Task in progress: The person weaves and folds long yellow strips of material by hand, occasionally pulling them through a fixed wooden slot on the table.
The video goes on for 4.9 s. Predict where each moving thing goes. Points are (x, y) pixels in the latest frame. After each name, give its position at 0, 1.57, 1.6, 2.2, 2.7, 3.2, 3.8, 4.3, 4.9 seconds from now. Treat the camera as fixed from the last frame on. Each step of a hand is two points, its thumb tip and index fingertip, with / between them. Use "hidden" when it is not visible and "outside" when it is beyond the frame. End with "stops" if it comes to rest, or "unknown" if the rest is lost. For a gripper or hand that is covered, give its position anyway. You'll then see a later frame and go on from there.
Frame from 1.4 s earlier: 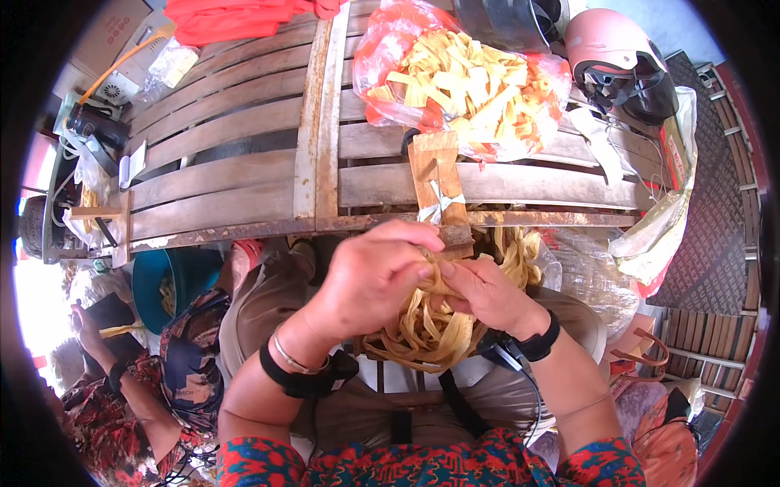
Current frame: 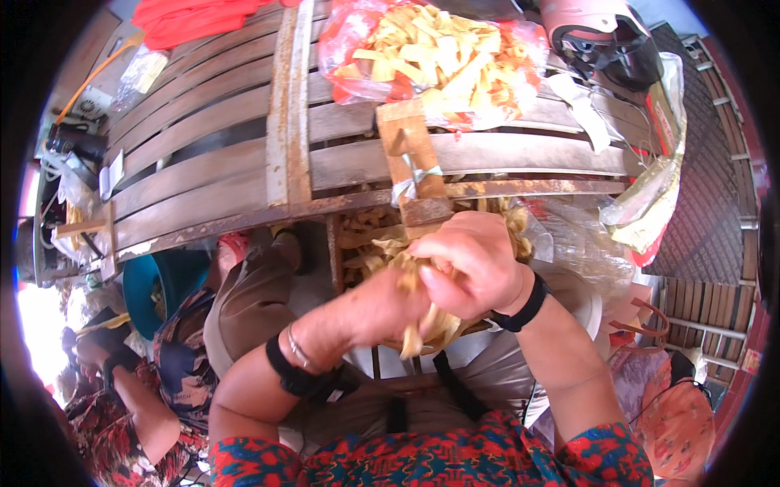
long yellow tofu-skin strip: (414, 282) (394, 232) (396, 235) (397, 190) (417, 315) (421, 274) (410, 256) (375, 240) (438, 177)
left hand: (436, 292)/(435, 304) (392, 236)/(390, 228) (400, 244)/(397, 236) (376, 185)/(376, 176) (429, 337)/(430, 343) (409, 281)/(427, 257) (394, 268)/(407, 253) (409, 256)/(403, 242) (378, 178)/(374, 190)
right hand: (432, 262)/(422, 252) (423, 238)/(424, 286) (418, 242)/(422, 285) (444, 180)/(459, 178) (421, 289)/(437, 285) (416, 259)/(414, 271) (408, 263)/(414, 270) (412, 252)/(412, 294) (449, 177)/(459, 171)

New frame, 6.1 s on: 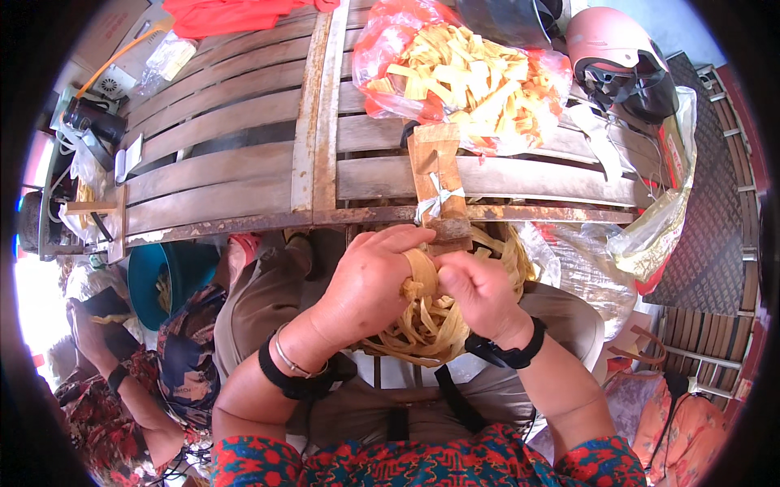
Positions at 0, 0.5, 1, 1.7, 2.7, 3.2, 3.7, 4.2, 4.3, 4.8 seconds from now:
long yellow tofu-skin strip: (419, 273) (404, 263) (418, 257) (397, 253) (422, 277) (399, 261) (417, 259) (469, 189) (444, 214) (398, 330)
left hand: (413, 278)/(429, 256) (393, 232)/(397, 235) (420, 254)/(411, 250) (428, 252)/(438, 251) (414, 287)/(429, 264) (381, 239)/(393, 243) (418, 256)/(409, 249) (413, 254)/(408, 246) (416, 274)/(407, 255) (436, 305)/(434, 306)
right hand: (440, 267)/(435, 267) (452, 272)/(442, 326) (454, 260)/(453, 276) (428, 270)/(441, 274) (437, 271)/(440, 273) (461, 264)/(446, 310) (451, 263)/(459, 274) (483, 193)/(497, 199) (459, 222)/(478, 227) (402, 331)/(425, 328)

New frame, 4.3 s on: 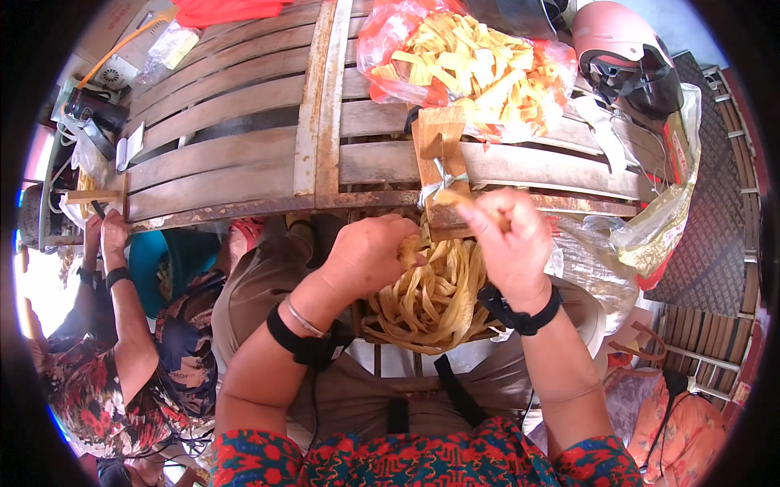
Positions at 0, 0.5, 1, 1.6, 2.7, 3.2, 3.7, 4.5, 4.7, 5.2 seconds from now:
long yellow tofu-skin strip: (448, 200) (400, 316) (424, 276) (422, 255) (442, 196) (393, 245) (431, 309) (426, 248) (417, 260) (426, 244)
left hand: (419, 261)/(410, 241) (439, 291)/(437, 293) (428, 285)/(451, 260) (416, 269)/(428, 251) (435, 195)/(428, 195) (422, 247)/(434, 256) (452, 340)/(472, 302) (404, 271)/(429, 251) (410, 244)/(417, 244) (413, 234)/(406, 231)
right hand: (464, 207)/(483, 213) (404, 316)/(428, 314) (421, 279)/(423, 295) (435, 257)/(440, 261) (473, 188)/(482, 189) (424, 275)/(434, 279) (434, 269)/(438, 287) (423, 264)/(435, 268) (441, 254)/(437, 306) (454, 246)/(457, 256)

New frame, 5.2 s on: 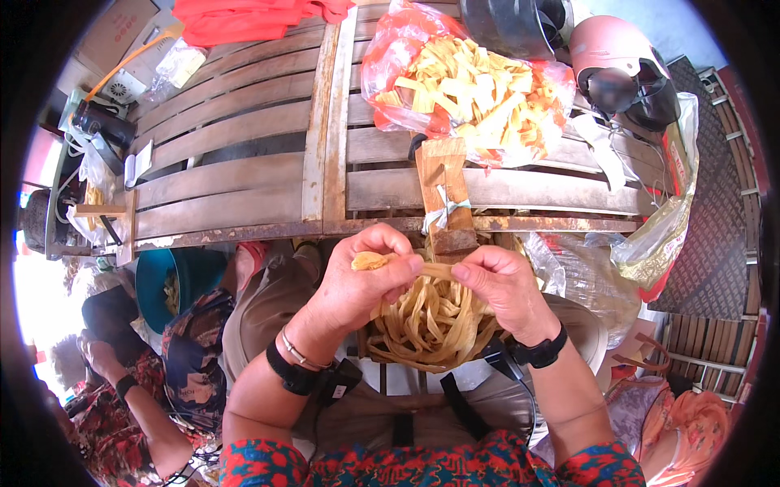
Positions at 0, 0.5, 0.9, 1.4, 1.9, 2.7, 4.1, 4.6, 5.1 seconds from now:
long yellow tofu-skin strip: (429, 269) (457, 211) (432, 337) (427, 314) (429, 275) (429, 262) (435, 273) (426, 278) (412, 253)
left hand: (417, 260)/(410, 257) (406, 205)/(409, 190) (438, 358)/(441, 360) (430, 316)/(449, 293) (412, 290)/(429, 274) (424, 259)/(419, 257) (437, 286)/(445, 266) (427, 285)/(431, 280) (445, 279)/(444, 258)
right hand: (456, 270)/(459, 279) (466, 216)/(480, 220) (435, 318)/(454, 313) (425, 311)/(421, 313) (432, 283)/(438, 281) (453, 264)/(453, 276) (448, 250)/(438, 259) (443, 273)/(440, 297) (447, 267)/(442, 306)

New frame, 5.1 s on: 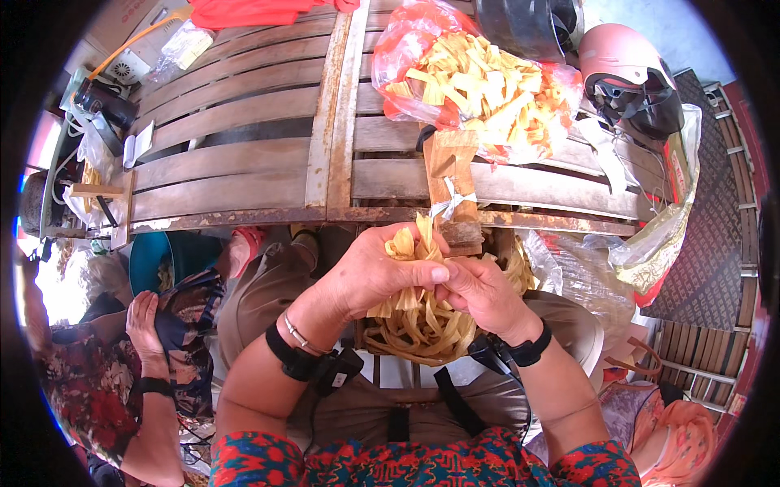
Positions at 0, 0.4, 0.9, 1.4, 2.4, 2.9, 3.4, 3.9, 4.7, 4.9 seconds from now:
long yellow tofu-skin strip: (417, 243) (457, 224) (463, 253) (429, 269) (437, 264) (423, 270) (403, 249) (413, 206) hidden hidden
left hand: (450, 270)/(449, 250) (446, 250)/(449, 237) (451, 273)/(448, 276) (446, 267)/(445, 286) (433, 268)/(443, 246) (428, 265)/(430, 265) (430, 248)/(425, 238) (416, 207)/(414, 206) (411, 272)/(423, 259) (418, 289)/(432, 276)
right hand: (451, 259)/(445, 298) (507, 251)/(491, 274) (565, 196)/(582, 181) (430, 298)/(455, 294) (461, 263)/(459, 263) (455, 260)/(444, 274) (464, 251)/(460, 260) (494, 198)/(500, 198) (446, 326)/(440, 311) (461, 326)/(460, 318)

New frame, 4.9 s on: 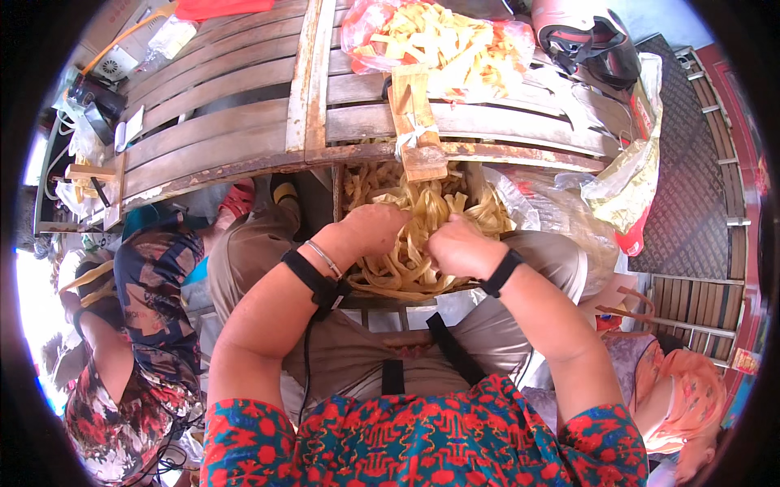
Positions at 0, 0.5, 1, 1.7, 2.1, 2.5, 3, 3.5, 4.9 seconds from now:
long yellow tofu-skin strip: (427, 231) (511, 223) (480, 257) (435, 206) (439, 200) (426, 194) (402, 179) (398, 163) (428, 208)
left hand: (394, 230)/(407, 218) (448, 239)/(458, 230) (482, 280)/(490, 223) (439, 226)/(416, 224) (459, 217)/(450, 230) (423, 193)/(441, 172) (395, 188)/(407, 173) (384, 145)/(383, 146) (443, 226)/(447, 215)
right hand: (440, 265)/(438, 258) (598, 184)/(583, 175) (493, 267)/(492, 253) (451, 198)/(437, 171) (433, 143)/(447, 155) (412, 188)/(410, 198) (412, 178)/(416, 182) (426, 165)/(421, 211) (433, 154)/(424, 163)

